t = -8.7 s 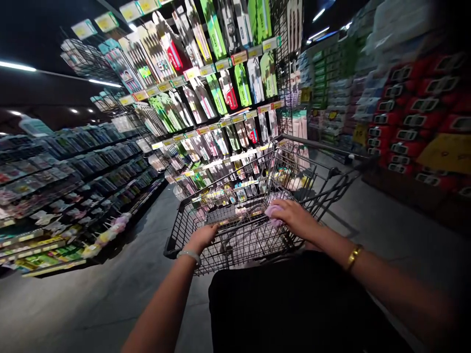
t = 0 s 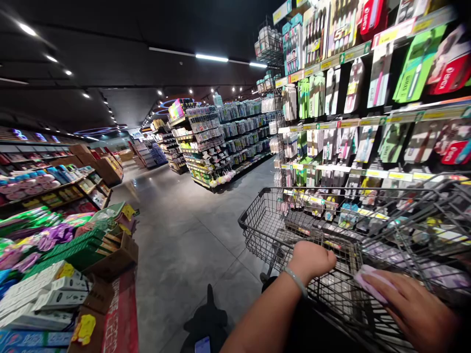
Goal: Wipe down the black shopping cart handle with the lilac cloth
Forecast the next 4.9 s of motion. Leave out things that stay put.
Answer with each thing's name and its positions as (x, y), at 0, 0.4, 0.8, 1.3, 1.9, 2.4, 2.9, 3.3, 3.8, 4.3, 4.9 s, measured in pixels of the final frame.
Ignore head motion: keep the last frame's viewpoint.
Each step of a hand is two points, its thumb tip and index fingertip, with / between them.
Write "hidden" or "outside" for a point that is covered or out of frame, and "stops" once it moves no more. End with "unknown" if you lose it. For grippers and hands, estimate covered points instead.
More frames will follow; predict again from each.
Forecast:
lilac cloth: hidden (409, 292) (411, 285) (407, 287) (397, 302) (411, 305) (444, 300) (459, 308) (419, 292) (423, 308) (448, 323)
black wire shopping cart: (346, 240) (349, 246) (362, 249) (361, 249) (361, 250) (363, 249) (372, 251) (376, 253) (378, 255) (377, 258) (382, 264)
left hand: (332, 254)/(321, 261) (350, 261)/(336, 262) (381, 288)/(354, 279) (382, 290)/(356, 282) (382, 294)/(357, 285) (392, 301)/(366, 285) (333, 263)/(330, 268) (349, 267)/(342, 270) (343, 262)/(343, 250) (314, 254)/(309, 260) (322, 260)/(316, 265)

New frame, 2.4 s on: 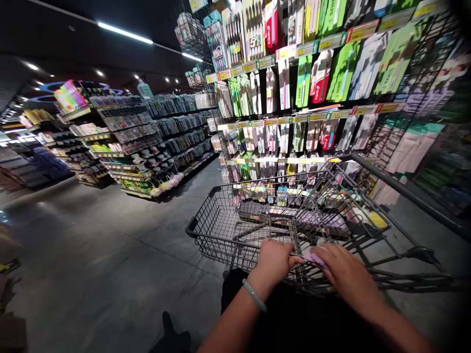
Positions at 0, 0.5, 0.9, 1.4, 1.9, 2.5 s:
lilac cloth: (315, 257) (329, 245) (335, 246) (318, 245) (321, 255) (331, 260)
black wire shopping cart: (287, 226) (292, 225) (295, 226) (296, 227) (296, 229) (299, 233)
left hand: (306, 260)/(292, 253) (270, 245)/(269, 250) (281, 244)/(276, 248) (276, 242)/(275, 231) (256, 243)/(253, 249) (262, 246)/(259, 252)
right hand: (319, 263)/(309, 252) (323, 248)/(326, 243) (333, 252)/(331, 241) (317, 248)/(317, 241) (321, 259)/(320, 249) (331, 262)/(330, 253)

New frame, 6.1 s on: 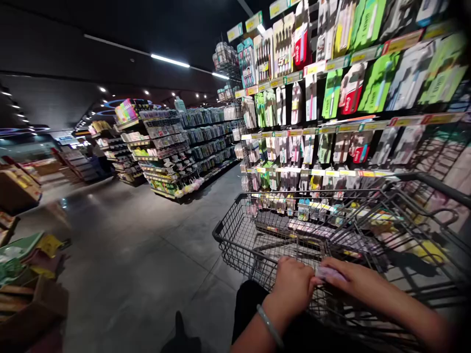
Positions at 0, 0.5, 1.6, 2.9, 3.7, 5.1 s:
lilac cloth: (330, 275) hidden hidden outside outside outside
left hand: (322, 283)/(311, 282) (321, 279)/(311, 281) outside/(433, 320) (468, 332)/(427, 318) (464, 331)/(423, 315) (470, 338)/(421, 317)

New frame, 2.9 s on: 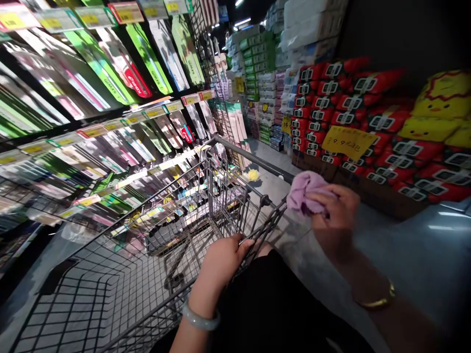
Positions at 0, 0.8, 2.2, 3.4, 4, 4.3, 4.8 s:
lilac cloth: (308, 193) (279, 237) (291, 215) (249, 196) (225, 194) (216, 179) (202, 158)
left hand: (250, 240)/(244, 244) (250, 241)/(243, 243) (251, 244)/(242, 247) (258, 210)/(246, 218) (245, 207)/(240, 200) (238, 205)/(238, 197) (237, 205)/(236, 193)
right hand: (309, 209)/(301, 202) (279, 243)/(277, 239) (286, 230)/(279, 228) (242, 193)/(237, 197) (227, 189)/(228, 189) (214, 179)/(215, 180) (215, 175)/(209, 172)

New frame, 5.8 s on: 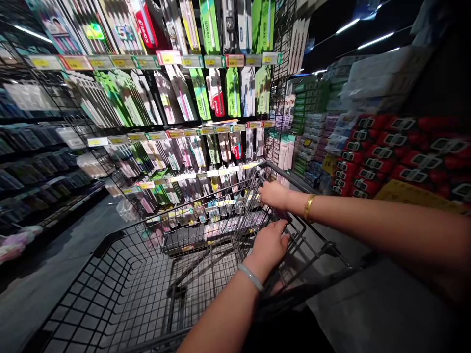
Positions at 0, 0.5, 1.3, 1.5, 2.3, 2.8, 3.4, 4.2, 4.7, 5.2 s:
lilac cloth: hidden hidden (298, 188) (290, 185) (309, 192) (334, 222) (339, 245) (283, 286) (279, 281) (273, 274)
left hand: (288, 237)/(289, 223) (287, 237)/(291, 235) (290, 241)/(295, 233) (290, 240)/(294, 232) (290, 241)/(293, 232) (287, 239)/(292, 231) (288, 237)/(294, 230) (222, 302)/(218, 323) (224, 293)/(222, 310) (233, 281)/(228, 295)
right hand: (276, 208)/(270, 205) (283, 219)/(283, 218) (299, 181)/(292, 179) (288, 180)/(287, 174) (308, 187)/(313, 186) (333, 219)/(325, 211) (363, 251)/(342, 246) (294, 291)/(276, 276) (282, 269)/(276, 265) (270, 267)/(268, 263)

